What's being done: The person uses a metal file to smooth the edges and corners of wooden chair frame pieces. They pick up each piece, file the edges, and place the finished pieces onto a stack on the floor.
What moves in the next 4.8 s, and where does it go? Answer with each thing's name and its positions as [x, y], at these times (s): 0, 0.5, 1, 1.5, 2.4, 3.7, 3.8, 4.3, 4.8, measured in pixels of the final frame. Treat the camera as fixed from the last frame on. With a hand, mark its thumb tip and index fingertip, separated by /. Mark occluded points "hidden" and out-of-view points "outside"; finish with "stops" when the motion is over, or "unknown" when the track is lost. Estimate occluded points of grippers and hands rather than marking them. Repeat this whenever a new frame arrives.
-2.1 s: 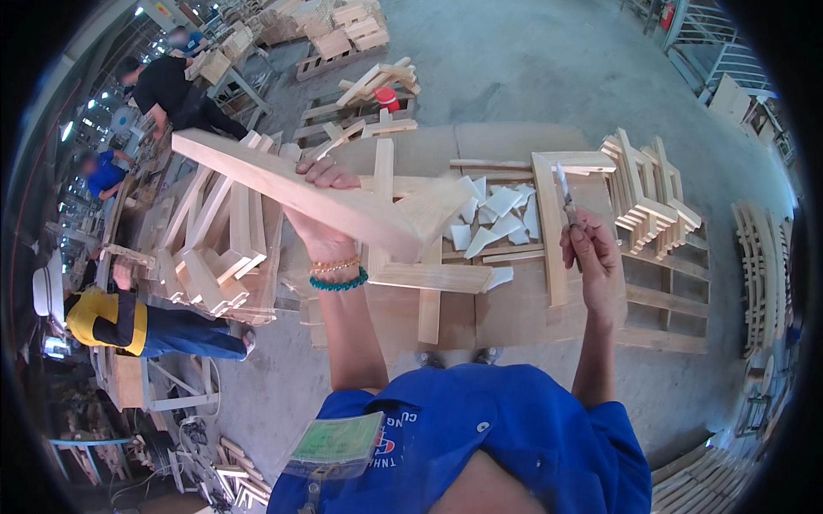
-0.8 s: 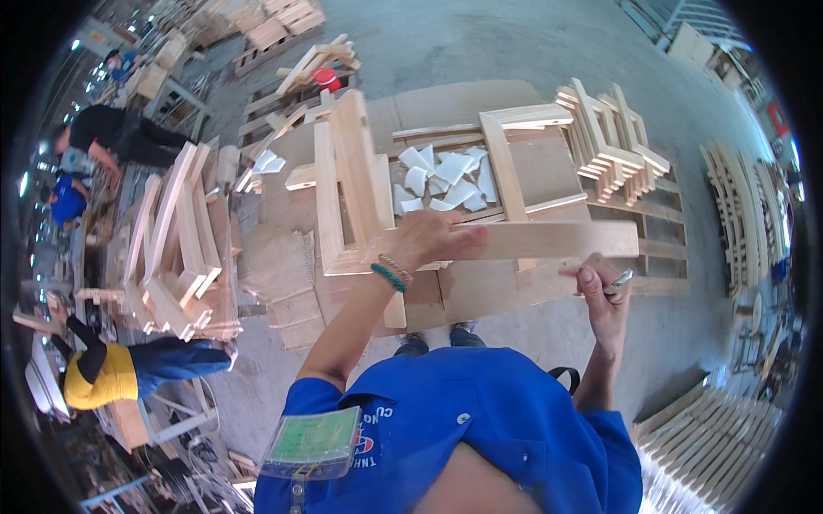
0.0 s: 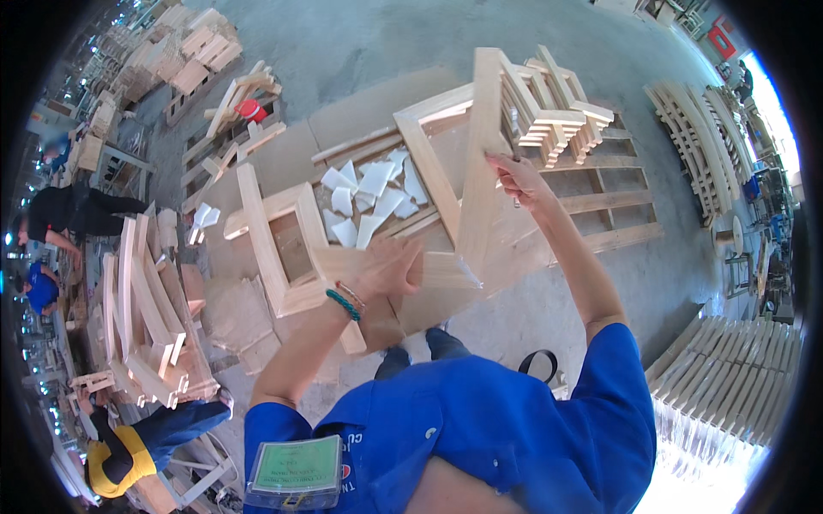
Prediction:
slim metal file: [555, 209] [554, 190] [560, 230] [517, 216] [140, 292] [196, 225] [212, 213] [247, 191] [233, 188]
L-shaped wooden frame piece: [480, 186] [474, 131] [434, 119] [405, 157] stops
L-shaped wooden frame piece: hidden hidden hidden [117, 305] [156, 274] [229, 249] [220, 219] [252, 211] [235, 204]
left hand: [417, 285]/[417, 244] [471, 220]/[459, 203] [459, 187]/[443, 164] [167, 311]/[167, 308] [140, 369]/[113, 366] [142, 363]/[121, 359] [142, 350]/[127, 346] [195, 323]/[186, 314] [192, 330]/[185, 332]
right hand: [488, 152]/[493, 163] [538, 204]/[532, 204] [538, 238]/[538, 244] [497, 215]/[499, 228] [158, 281]/[138, 283] [202, 270]/[207, 288] [193, 242]/[196, 251] [227, 220]/[242, 228] [202, 228]/[217, 201]

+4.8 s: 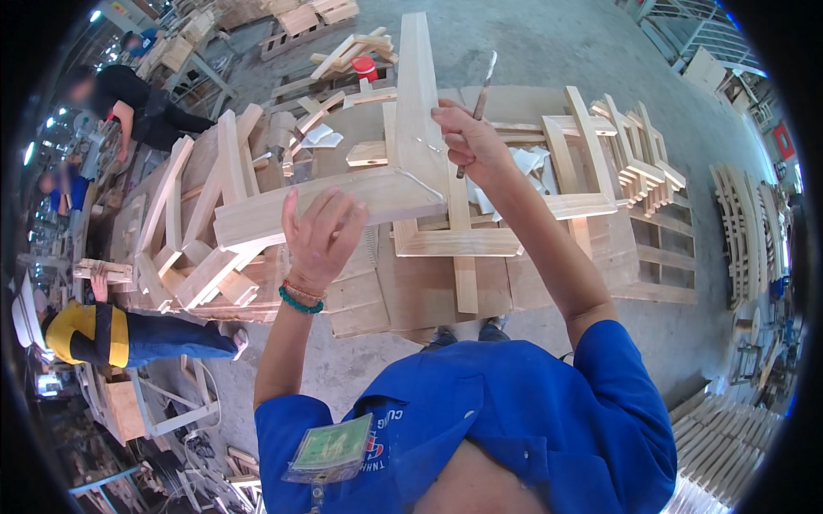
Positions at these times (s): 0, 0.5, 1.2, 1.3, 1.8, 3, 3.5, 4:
slim metal file: [481, 99] [507, 109] [542, 72] [529, 127] [487, 166] [622, 274] [639, 282] [637, 268]
L-shaped wooden frame piece: [418, 122] [440, 126] [432, 197] [426, 205] [414, 228] [555, 168] [576, 167] [574, 162]
left hand: [351, 214]/[362, 206] [368, 234]/[361, 196] [370, 266]/[353, 232] [380, 281]/[359, 251] [384, 307]/[362, 278] [561, 198]/[541, 194] [582, 196]/[556, 182] [580, 168]/[558, 165]
right hand: [438, 113]/[436, 104] [462, 123]/[452, 107] [586, 106]/[564, 79] [575, 152]/[556, 133] [520, 183]/[506, 175] [616, 283]/[609, 280] [633, 290]/[627, 289] [631, 272]/[626, 272]

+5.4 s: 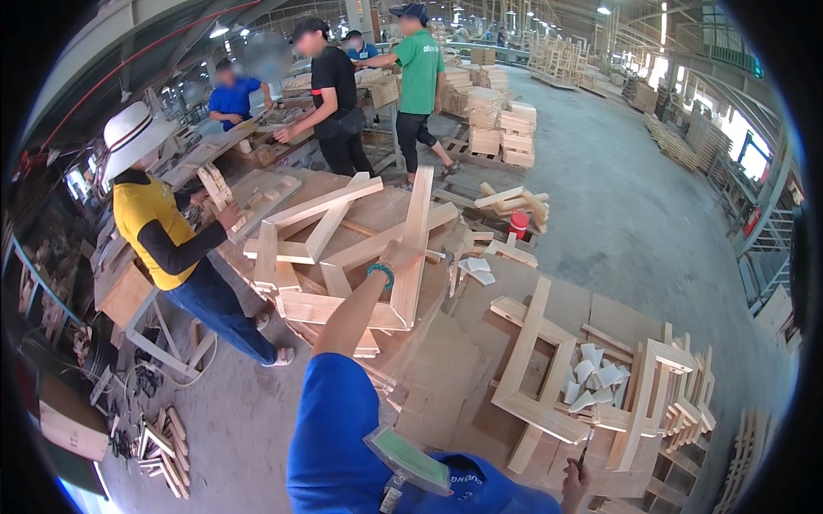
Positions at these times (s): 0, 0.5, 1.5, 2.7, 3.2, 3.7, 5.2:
slim metal file: [583, 454] [574, 426] [567, 419] [562, 416] [544, 341] [535, 346] [514, 348]
L-shaped wooden frame piece: [411, 251] [408, 229] [382, 296] [376, 301] [433, 303] [444, 302] hidden
left hand: [426, 253]/[408, 249] [405, 205]/[408, 210] [352, 289]/[359, 283] [355, 294]/[359, 290] [400, 288]/[407, 287] [407, 283]/[417, 282] unknown
right hand: [573, 465]/[572, 460] [568, 438]/[564, 435] [568, 436]/[563, 432] [564, 431]/[560, 423] [558, 373]/[560, 353] [547, 376]/[544, 358] [539, 377]/[531, 358]

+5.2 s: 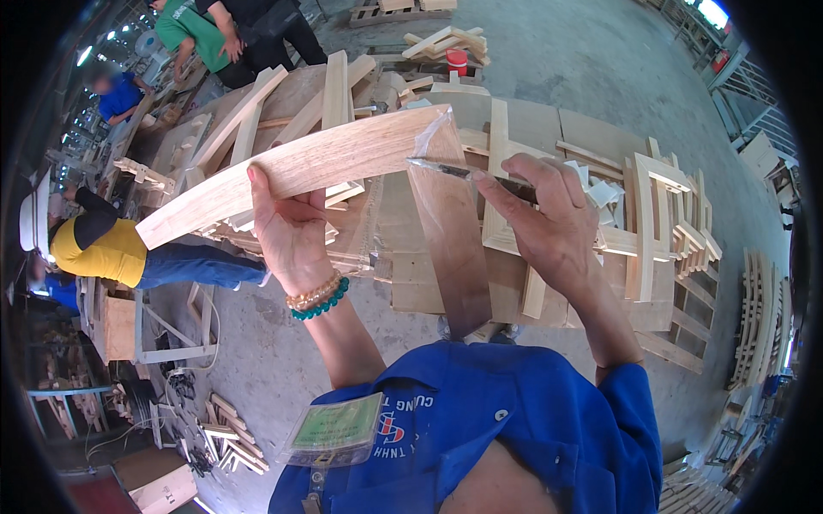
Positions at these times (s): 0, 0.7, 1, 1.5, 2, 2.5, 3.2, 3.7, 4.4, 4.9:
slim metal file: [460, 172] [456, 164] [467, 171] [463, 189] [460, 208] [466, 257] [673, 336] [690, 234] [708, 292] [677, 336]
L-shaped wooden frame piece: hidden [327, 153] [329, 150] [338, 144] [315, 183] [318, 176] [633, 174] [647, 231] [675, 212] [669, 207]
right hand: [510, 203]/[487, 180] [515, 197]/[488, 174] [524, 203]/[495, 179] [569, 196]/[564, 168] [516, 227]/[493, 207] [517, 275]/[496, 263] [655, 326]/[637, 319] [672, 237]/[659, 236] [699, 288]/[693, 286] [671, 330]/[663, 327]

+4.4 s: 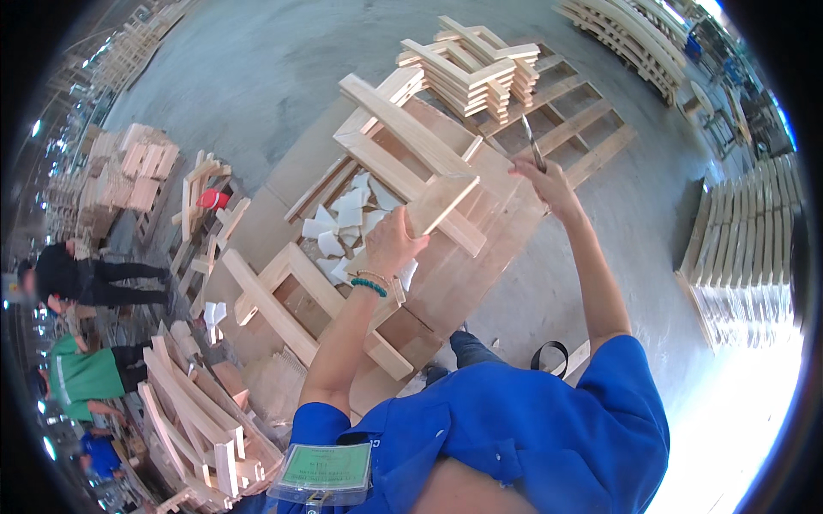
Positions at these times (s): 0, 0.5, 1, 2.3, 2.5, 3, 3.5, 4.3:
slim metal file: [535, 148] [556, 218] [476, 180] [505, 215] [509, 217] [477, 263] [311, 391] [288, 412]
L-shaped wooden frame piece: [414, 135] [410, 129] [405, 130] [393, 131] stops
L-shaped wooden frame piece: [276, 315] [276, 315] [276, 315] [276, 315] [276, 315] [273, 342] [208, 423] [193, 454]
left hand: [426, 240]/[405, 214] [426, 240]/[397, 217] [411, 252]/[384, 217] [336, 281]/[307, 272] [283, 316]/[267, 326] [282, 316]/[288, 315] [218, 380]/[223, 359] [191, 407]/[195, 384]
right hand: [519, 163]/[514, 163] [541, 228]/[534, 227] [488, 190]/[479, 180] [518, 226]/[510, 214] [524, 231]/[517, 219] [487, 273]/[480, 261] [346, 389]/[322, 390] [327, 410]/[297, 417]

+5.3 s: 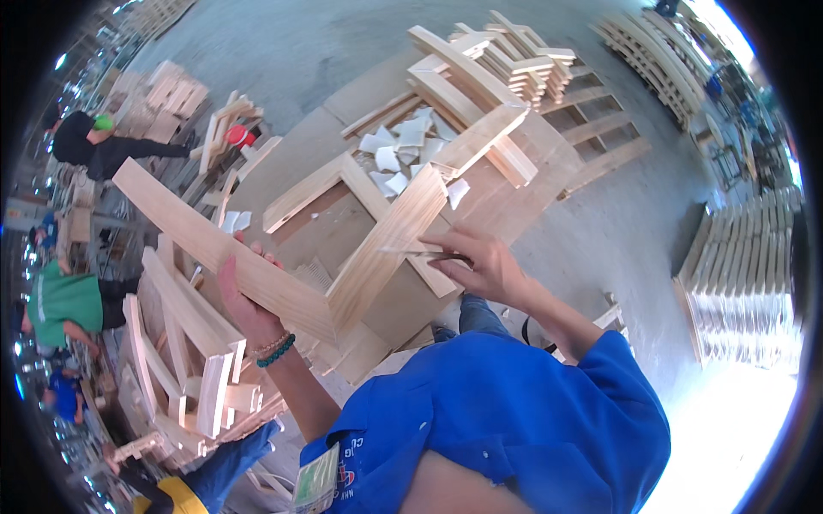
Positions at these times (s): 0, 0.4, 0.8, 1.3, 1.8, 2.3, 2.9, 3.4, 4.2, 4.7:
slim metal file: [422, 253] [516, 151] [555, 146] [499, 205] [523, 223] [483, 228] [447, 247] [304, 223] [248, 269] [262, 276]
L-shaped wooden frame piece: [244, 270] [338, 180] [333, 141] [294, 238] [321, 228] [286, 236] stops
L-shaped wooden frame piece: [184, 312] [184, 312] [184, 312] [184, 312] [184, 312] [184, 312] [177, 316] [150, 343] [167, 337] [167, 333]
left hand: [226, 253]/[240, 229] [320, 165]/[339, 151] [309, 151]/[318, 131] [277, 227]/[303, 217] [311, 209]/[330, 212] [250, 233]/[241, 231] [182, 305]/[188, 303] [140, 337]/[144, 325] [152, 346]/[160, 326] [153, 338]/[162, 318]
right hand: [441, 261]/[427, 250] [527, 161]/[519, 141] [537, 155]/[521, 168] [490, 226]/[485, 231] [509, 240]/[507, 241] [478, 247]/[479, 248] [449, 262]/[443, 257] [344, 239]/[313, 221] [301, 269]/[268, 268] [313, 275]/[276, 276]

